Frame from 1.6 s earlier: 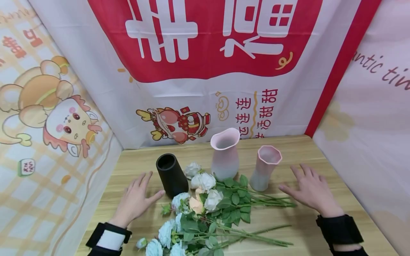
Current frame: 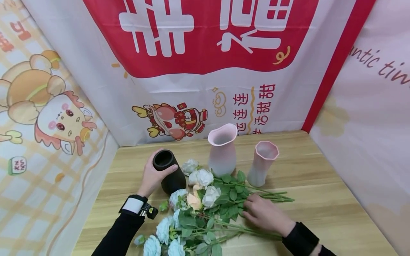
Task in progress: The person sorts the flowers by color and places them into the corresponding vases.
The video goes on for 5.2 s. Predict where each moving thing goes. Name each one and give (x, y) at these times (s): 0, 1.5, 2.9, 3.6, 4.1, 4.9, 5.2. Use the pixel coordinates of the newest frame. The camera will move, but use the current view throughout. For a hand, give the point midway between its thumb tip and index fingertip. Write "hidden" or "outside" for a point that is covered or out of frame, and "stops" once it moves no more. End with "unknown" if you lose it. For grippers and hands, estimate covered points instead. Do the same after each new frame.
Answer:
light blue rose stem: (203, 218) (205, 211) (224, 170) (219, 153) (216, 144) (241, 120) (255, 118)
right hand: (241, 212) (236, 204) (255, 179) (241, 171) (236, 167) (226, 160) (224, 155)

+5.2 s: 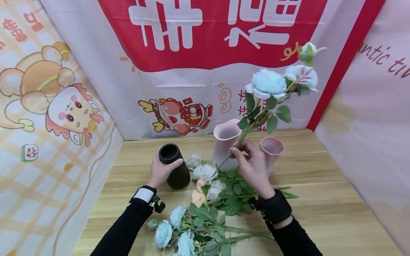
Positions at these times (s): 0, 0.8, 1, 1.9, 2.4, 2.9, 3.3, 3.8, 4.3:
light blue rose stem: (263, 112) (271, 109) (270, 108) (253, 108) (222, 109) (203, 111) (176, 102) (143, 114) (161, 118)
right hand: (230, 149) (227, 134) (225, 130) (207, 128) (189, 135) (179, 140) (169, 141) (162, 144) (177, 150)

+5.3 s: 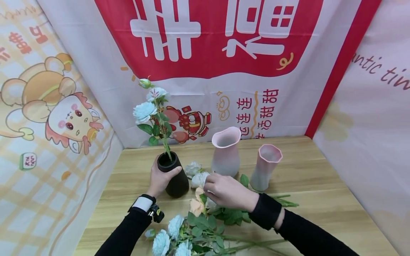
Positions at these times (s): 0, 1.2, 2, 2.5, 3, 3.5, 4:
light blue rose stem: (203, 232) (203, 232) (203, 232) (207, 226) (208, 226) (205, 225) (208, 220)
right hand: (203, 193) (242, 234) (241, 241) (241, 230) (239, 226) (235, 222) (238, 216)

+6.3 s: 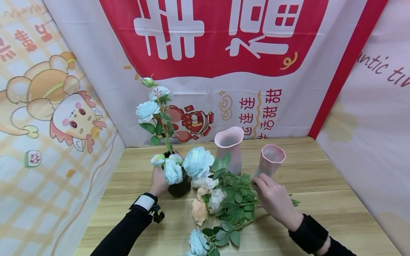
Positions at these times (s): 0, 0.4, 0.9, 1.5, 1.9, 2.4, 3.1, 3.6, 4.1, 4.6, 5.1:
light blue rose stem: (224, 176) (225, 166) (235, 153) (250, 144) (249, 137) (256, 128) (284, 122) (283, 115) (251, 111) (223, 111) (176, 107)
right hand: (250, 185) (246, 180) (246, 178) (245, 174) (240, 174) (236, 167) (241, 155) (230, 140) (207, 136) (190, 140) (172, 140)

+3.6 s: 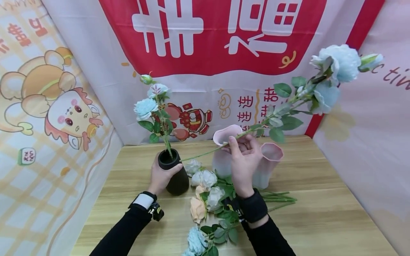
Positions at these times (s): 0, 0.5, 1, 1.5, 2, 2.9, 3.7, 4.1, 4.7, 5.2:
light blue rose stem: (282, 114) (250, 109) (222, 109) (175, 105) (143, 116) (139, 131) stops
right hand: (230, 138) (206, 134) (189, 138) (171, 138) (162, 145) (222, 167) (248, 217) (245, 219) stops

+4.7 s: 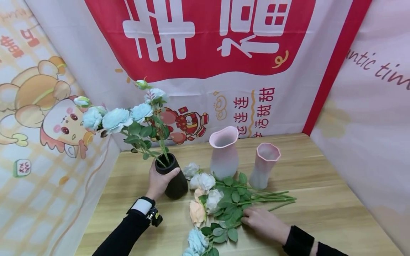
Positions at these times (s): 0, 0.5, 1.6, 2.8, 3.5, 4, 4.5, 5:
light blue rose stem: (222, 230) (222, 230) (220, 227) (219, 205) (223, 185) (217, 160) (231, 134) (269, 119)
right hand: (243, 221) (243, 220) (240, 218) (243, 201) (243, 188) (237, 174) (235, 165) (240, 154)

